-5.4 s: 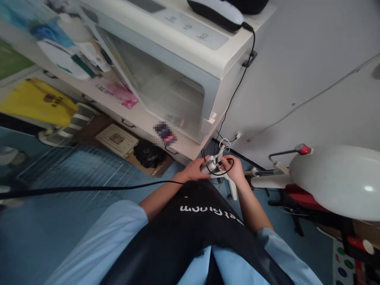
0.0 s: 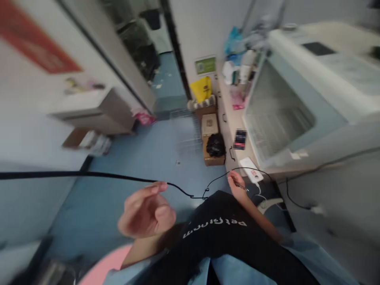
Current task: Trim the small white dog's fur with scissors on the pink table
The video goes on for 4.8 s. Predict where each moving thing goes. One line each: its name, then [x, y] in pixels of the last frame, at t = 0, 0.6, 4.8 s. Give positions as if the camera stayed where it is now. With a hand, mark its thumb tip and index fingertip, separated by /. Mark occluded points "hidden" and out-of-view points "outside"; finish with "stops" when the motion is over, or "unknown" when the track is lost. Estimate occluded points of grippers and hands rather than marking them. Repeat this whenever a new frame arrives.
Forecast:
metal grooming scissors: [239, 185] [223, 236] outside
left hand: [160, 202]/[137, 203] [268, 219]/[276, 231] unknown
right hand: [228, 178]/[228, 174] [230, 229]/[224, 227] outside

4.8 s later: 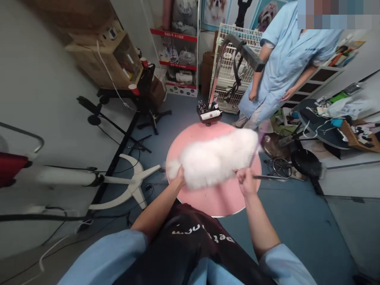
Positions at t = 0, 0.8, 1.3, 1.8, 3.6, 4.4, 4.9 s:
metal grooming scissors: [261, 177] [253, 175] [273, 193] [203, 197] [203, 199] [200, 194] [208, 189]
right hand: [236, 172]/[235, 183] [241, 171]/[240, 180] [258, 177]/[247, 183] [195, 191]/[196, 196] [192, 203]/[196, 204] [188, 193]/[194, 190] [198, 193]/[203, 192]

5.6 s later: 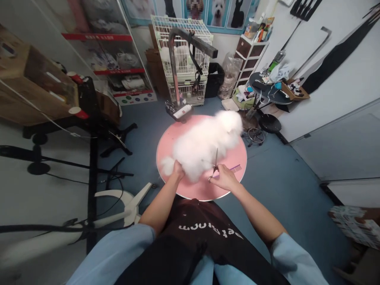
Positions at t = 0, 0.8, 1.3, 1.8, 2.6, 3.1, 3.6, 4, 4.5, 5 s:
metal grooming scissors: [216, 165] [213, 146] [212, 153] [215, 167] [224, 139] [220, 130] [208, 143] [217, 144] [200, 177] hidden
small fluffy white dog: [205, 144] [206, 145] [206, 146] [204, 147] [202, 146] [200, 147] [201, 146] [202, 146] [201, 141] [198, 139]
right hand: [212, 177]/[214, 170] [222, 159]/[219, 154] [221, 165]/[219, 160] [211, 174]/[214, 169] [232, 151]/[228, 145] [230, 140]/[224, 136] [224, 150]/[217, 144] [222, 155]/[219, 152] [191, 183]/[195, 176] unknown

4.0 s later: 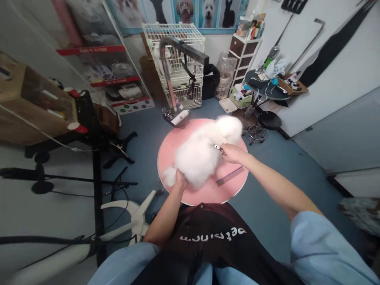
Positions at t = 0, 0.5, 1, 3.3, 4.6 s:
metal grooming scissors: [218, 148] [204, 183] hidden [212, 176] [206, 178]
small fluffy white dog: [204, 150] [202, 146] [198, 143] [201, 148] [196, 143]
left hand: [182, 165]/[186, 162] [178, 162]/[185, 157] [173, 160]/[181, 155] [178, 162]/[183, 158] [169, 160]/[179, 155]
right hand: [224, 159]/[221, 156] [195, 190]/[198, 182] unknown

